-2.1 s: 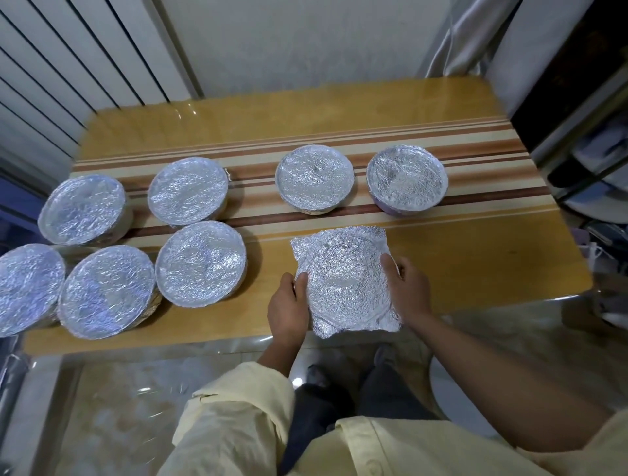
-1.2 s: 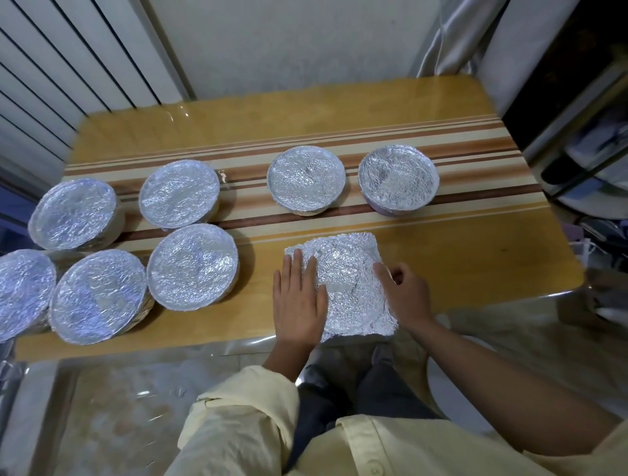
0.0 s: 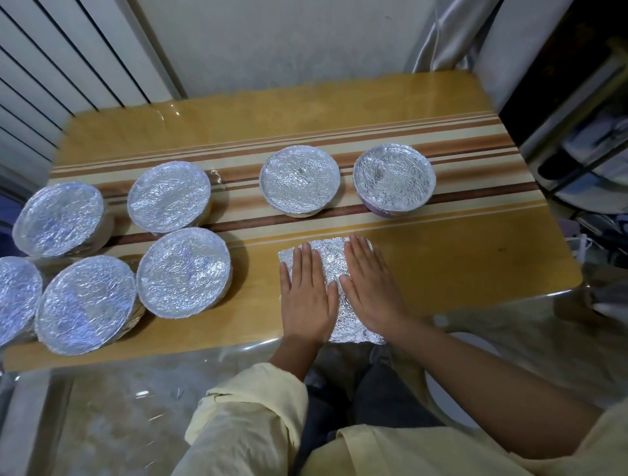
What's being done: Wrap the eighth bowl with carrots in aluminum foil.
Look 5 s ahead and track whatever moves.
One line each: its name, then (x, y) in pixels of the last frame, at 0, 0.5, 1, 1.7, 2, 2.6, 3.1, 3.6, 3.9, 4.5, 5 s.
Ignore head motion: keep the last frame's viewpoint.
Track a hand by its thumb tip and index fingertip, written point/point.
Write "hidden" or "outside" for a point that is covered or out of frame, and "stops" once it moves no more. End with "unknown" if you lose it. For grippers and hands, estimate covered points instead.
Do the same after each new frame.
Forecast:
foil-covered bowl: (334, 290) (335, 289) (336, 287) (338, 282) (339, 287) (338, 287) (338, 285) (340, 285) (352, 284) stops
left hand: (329, 279)/(311, 254) (313, 273)/(302, 250) (309, 273)/(300, 252) (260, 279)/(286, 280) (269, 261)/(285, 266) (327, 270)/(309, 252) (315, 271)/(299, 253) (298, 272)/(284, 261) (301, 276)/(291, 262) (332, 268)/(319, 245) (321, 269)/(308, 255)
right hand: (343, 273)/(349, 243) (352, 261)/(352, 239) (361, 257)/(352, 240) (382, 258)/(372, 266) (392, 284)/(375, 286) (346, 260)/(347, 236) (352, 253)/(349, 235) (367, 248)/(358, 245) (396, 267)/(392, 262) (363, 257)/(369, 233) (374, 253)/(371, 237)

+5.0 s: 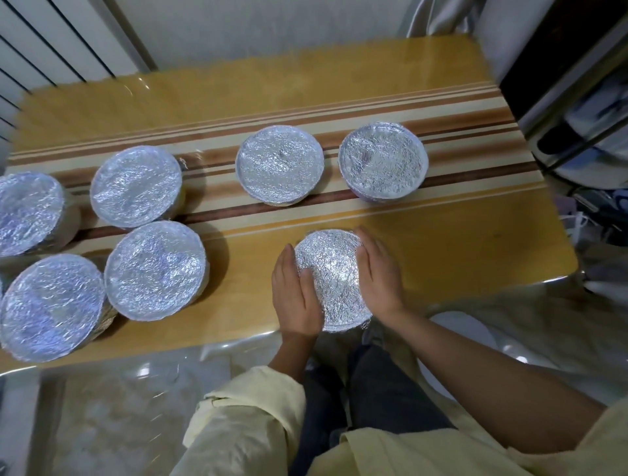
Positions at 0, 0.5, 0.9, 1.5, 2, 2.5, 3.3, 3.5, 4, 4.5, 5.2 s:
left hand: (302, 266)/(290, 248) (306, 267)/(292, 246) (314, 264)/(299, 244) (311, 258)/(304, 239) (313, 249)/(303, 229) (315, 257)/(296, 239) (307, 257)/(291, 238) (282, 260)/(277, 252) (294, 286)/(292, 296) (307, 294)/(310, 313) (306, 293)/(310, 310)
right hand: (359, 246)/(357, 228) (364, 244)/(354, 236) (345, 239)/(334, 224) (355, 239)/(342, 229) (390, 256)/(384, 243) (360, 235)/(353, 218) (357, 234)/(361, 210) (338, 248)/(336, 237) (333, 323)/(339, 318) (341, 322)/(342, 324) (334, 321)/(337, 324)

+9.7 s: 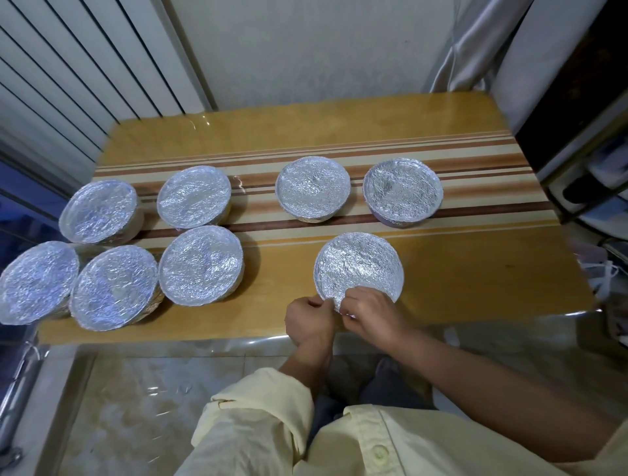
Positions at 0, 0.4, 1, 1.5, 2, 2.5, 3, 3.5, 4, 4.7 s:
left hand: (330, 301)/(331, 305) (333, 299)/(332, 305) (338, 299)/(339, 316) (329, 292)/(328, 303) (336, 301)/(335, 312) (339, 297)/(336, 313) (339, 293)/(336, 315) (329, 289)/(327, 306) (336, 296)/(336, 313) (331, 293)/(332, 303)
right hand: (351, 320)/(351, 318) (350, 318)/(349, 315) (350, 317)/(352, 313) (351, 327)/(355, 314) (354, 320)/(355, 315) (354, 315)/(352, 310) (353, 312)/(353, 307) (352, 321)/(355, 308) (353, 312)/(355, 311) (353, 318)/(356, 305)

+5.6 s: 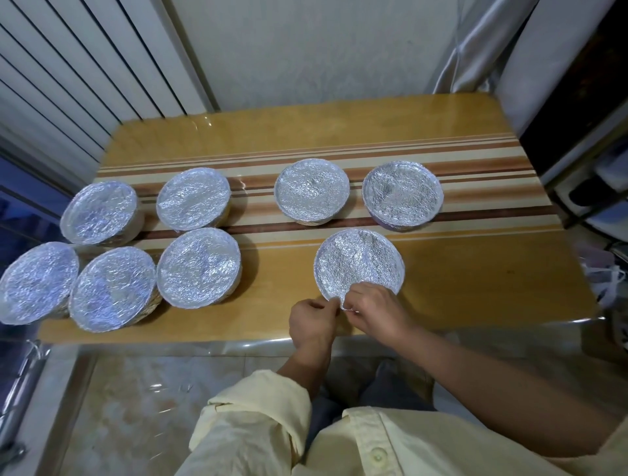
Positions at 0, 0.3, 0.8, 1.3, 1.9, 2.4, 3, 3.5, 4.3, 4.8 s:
left hand: (341, 295)/(340, 310) (339, 293)/(338, 308) (329, 291)/(330, 300) (342, 293)/(343, 310) (332, 296)/(334, 303) (345, 303)/(347, 314) (341, 299)/(345, 317) (335, 292)/(339, 309) (352, 302)/(353, 310) (337, 297)/(340, 308)
right hand: (354, 317)/(353, 313) (353, 314)/(351, 310) (358, 318)/(357, 313) (357, 316)/(355, 311) (359, 324)/(361, 313) (359, 318)/(358, 314) (355, 319)/(356, 316) (366, 319)/(366, 315) (359, 317)/(360, 314) (358, 315)/(359, 315)

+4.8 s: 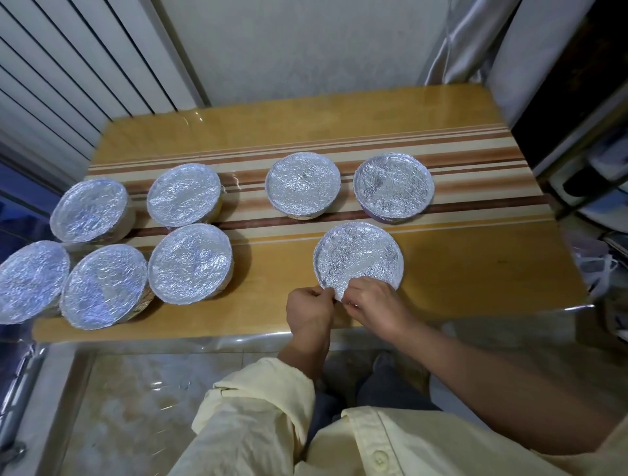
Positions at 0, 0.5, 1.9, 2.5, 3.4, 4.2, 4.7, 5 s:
left hand: (329, 290)/(332, 301) (328, 289)/(329, 300) (333, 288)/(334, 303) (341, 280)/(340, 301) (335, 286)/(337, 298) (337, 280)/(336, 299) (342, 289)/(341, 302) (339, 290)/(340, 301)

